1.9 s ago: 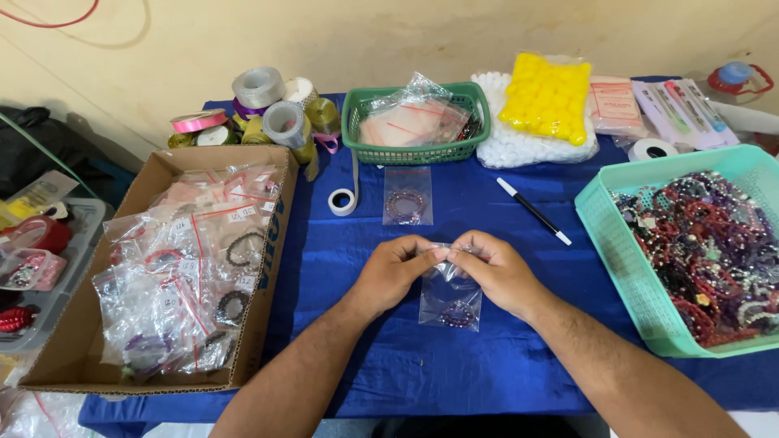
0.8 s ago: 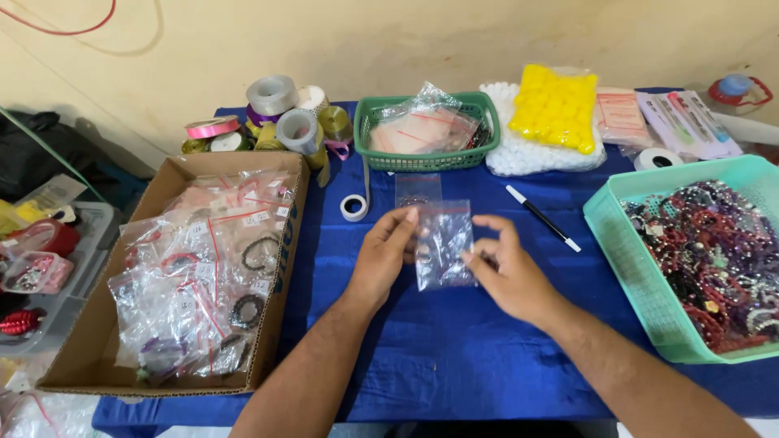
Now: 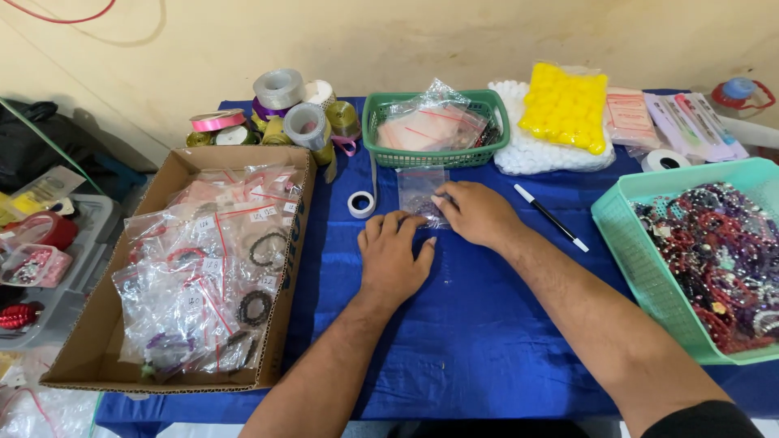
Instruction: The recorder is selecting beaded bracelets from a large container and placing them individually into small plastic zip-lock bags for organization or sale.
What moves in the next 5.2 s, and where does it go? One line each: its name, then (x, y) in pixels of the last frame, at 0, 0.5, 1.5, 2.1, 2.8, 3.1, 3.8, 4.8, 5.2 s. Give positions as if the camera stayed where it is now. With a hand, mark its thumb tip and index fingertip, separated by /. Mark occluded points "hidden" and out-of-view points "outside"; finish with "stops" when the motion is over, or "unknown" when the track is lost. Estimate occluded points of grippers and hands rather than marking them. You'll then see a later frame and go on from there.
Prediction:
zip-lock bag with purple bracelet: (422, 197) (439, 194) stops
purple beaded bracelet: hidden hidden (761, 187) (464, 279) (469, 290) (469, 290) (469, 290) (469, 290) (471, 280)
small clear zip-lock bag: hidden hidden hidden hidden hidden hidden (461, 120) (462, 283) (461, 297)
left hand: (431, 242)/(422, 219) (446, 259)/(442, 234) (462, 271)/(462, 260) (465, 275)/(460, 275) (474, 205)/(453, 208) (445, 136)/(412, 127) (471, 138)/(451, 123) (464, 268)/(454, 276) (474, 276)/(472, 273)
right hand: (437, 202)/(440, 195) (591, 179)/(605, 146) (771, 198)/outside (480, 270)/(478, 277) (482, 270)/(493, 272) (486, 270)/(494, 274) (495, 248)/(503, 233) (483, 258)/(486, 272) (483, 255)/(486, 273)

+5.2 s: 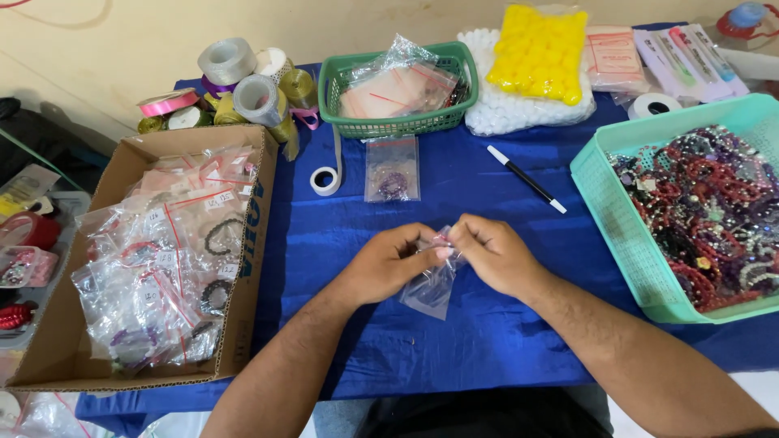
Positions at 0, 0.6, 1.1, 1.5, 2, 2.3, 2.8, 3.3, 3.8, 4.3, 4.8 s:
purple beaded bracelet: (445, 257) (448, 241) (457, 233) (453, 226) (455, 238) (448, 240) (424, 258) (437, 277) (433, 273) (433, 284) (437, 284)
small clear zip-lock bag: (432, 277) (414, 246) (410, 251) (416, 256) (423, 265) (427, 264) (431, 258) (442, 256) (440, 252) (438, 259) (441, 259)
left hand: (441, 255)/(441, 251) (417, 231)/(412, 216) (418, 233)/(408, 218) (425, 246)/(420, 229) (433, 259)/(431, 237) (436, 258)/(435, 234) (431, 250)/(432, 225) (435, 254)/(436, 231) (429, 241)/(436, 233) (417, 224)/(427, 229) (420, 228)/(428, 232)
right hand: (454, 230)/(460, 249) (451, 253)/(460, 240) (457, 249)/(463, 230) (465, 224)/(469, 222) (467, 231)/(465, 231) (468, 232)/(452, 221) (478, 231)/(465, 223) (468, 226)/(464, 228) (467, 221)/(463, 235) (464, 227)/(465, 236) (464, 232)/(466, 236)

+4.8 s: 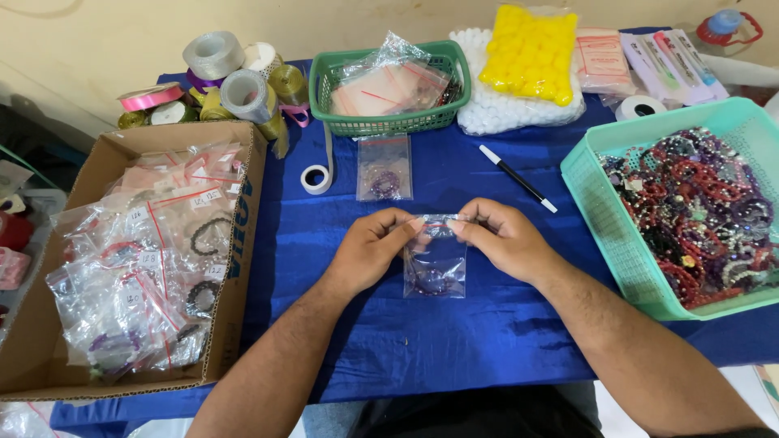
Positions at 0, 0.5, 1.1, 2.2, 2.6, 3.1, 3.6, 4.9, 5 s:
purple beaded bracelet: (430, 281) (432, 284) (427, 284) (429, 293) (419, 279) (408, 254) (400, 198) (396, 178) (396, 178)
small clear zip-lock bag: (435, 255) (436, 261) (431, 262) (432, 271) (425, 258) (408, 227) (396, 170) (400, 165) (400, 165)
left hand: (413, 225)/(421, 229) (421, 231)/(428, 232) (420, 233)/(426, 233) (422, 235)/(430, 241) (410, 223)/(419, 226) (387, 193)/(398, 203) (365, 177)/(351, 153) (427, 251)/(435, 233) (426, 250)/(433, 233)
right hand: (457, 229)/(459, 233) (451, 234)/(451, 236) (442, 236)/(444, 240) (440, 241)/(443, 237) (448, 229)/(457, 227) (439, 247)/(459, 235) (427, 199)/(434, 192) outside/(771, 182) (750, 204)/(759, 198)

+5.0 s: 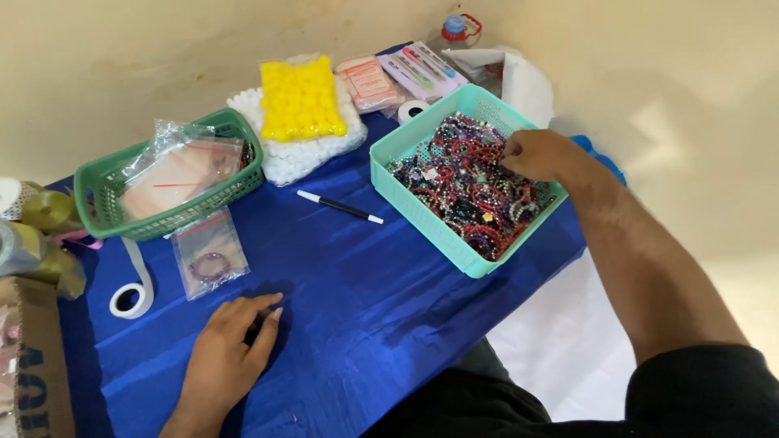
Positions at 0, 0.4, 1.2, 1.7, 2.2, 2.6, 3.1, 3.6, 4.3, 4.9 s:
small clear zip-lock bag: hidden hidden hidden hidden hidden hidden (218, 155) (291, 313) (283, 326) (255, 322)
left hand: (276, 318)/(278, 297) (281, 319)/(278, 304) (275, 310)/(288, 310) (268, 292)/(249, 318) (206, 174)/(189, 178) (227, 175)/(191, 177) (216, 155)/(195, 148) (291, 295)/(293, 289) (279, 300)/(286, 303) (255, 292)/(260, 294)
right hand: (506, 165)/(510, 158) (500, 164)/(507, 160) (305, 295)/(303, 295) (292, 296)/(300, 288) (306, 290)/(306, 283) (301, 298)/(304, 288) (302, 280)/(304, 277) (295, 274)/(290, 273) (287, 282)/(299, 270) (289, 285)/(291, 288)

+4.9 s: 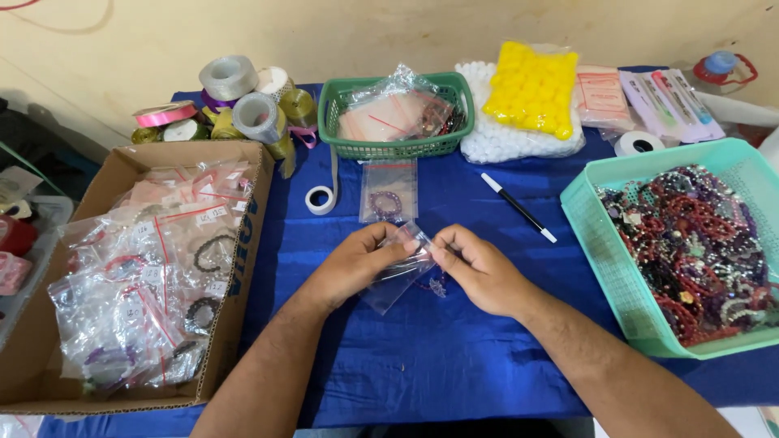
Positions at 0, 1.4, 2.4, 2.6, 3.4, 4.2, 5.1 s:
purple beaded bracelet with charm: (435, 281) (443, 262) (444, 257) (442, 266) (427, 290) (425, 290) (439, 295)
small clear zip-lock bag: (396, 269) (417, 282) (430, 292) (433, 292) (432, 272) (430, 269) (443, 279)
left hand: (410, 245)/(410, 248) (430, 266)/(429, 258) (441, 265)/(443, 262) (444, 267)/(445, 263) (427, 247)/(436, 242) (417, 232)/(424, 242) (426, 244)/(440, 246)
right hand: (437, 253)/(435, 257) (448, 252)/(440, 230) (454, 250)/(455, 241) (453, 251)/(454, 251) (454, 245)/(458, 252) (455, 240)/(460, 248) (445, 246)/(444, 250)

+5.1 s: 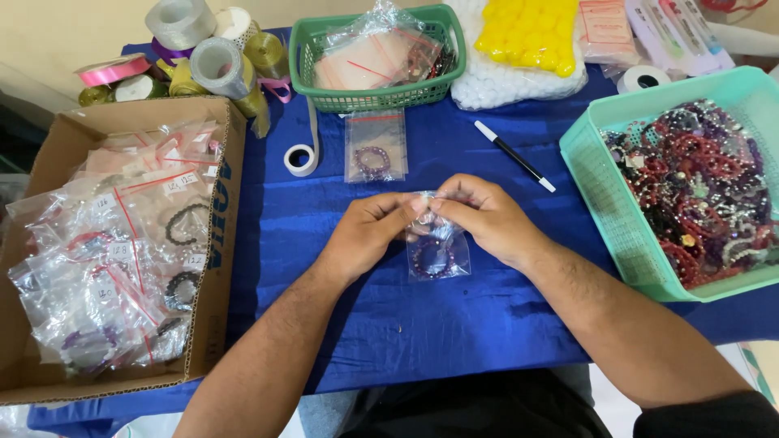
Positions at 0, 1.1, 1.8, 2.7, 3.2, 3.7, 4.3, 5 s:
purple beaded bracelet with charm: (432, 257) (424, 215) (379, 159) (372, 152) stops
small clear zip-lock bag: (436, 240) (425, 189) (379, 148) stops
dark beaded bracelet with teal charm: hidden hidden hidden hidden hidden hidden (706, 103) (401, 232)
left hand: (416, 205)/(431, 206) (418, 210)/(409, 173) (378, 175)/(360, 139) (423, 215)/(420, 205) (436, 242)/(433, 235) (434, 242)/(429, 234) (441, 237)/(439, 229) (393, 185)/(388, 189)
right hand: (436, 206)/(436, 210) (463, 179)/(453, 165) (403, 149)/(414, 125) (582, 104)/(555, 112) (771, 160)/(777, 153) (686, 179)/(697, 166) (751, 87)/(750, 92) (405, 230)/(405, 223)

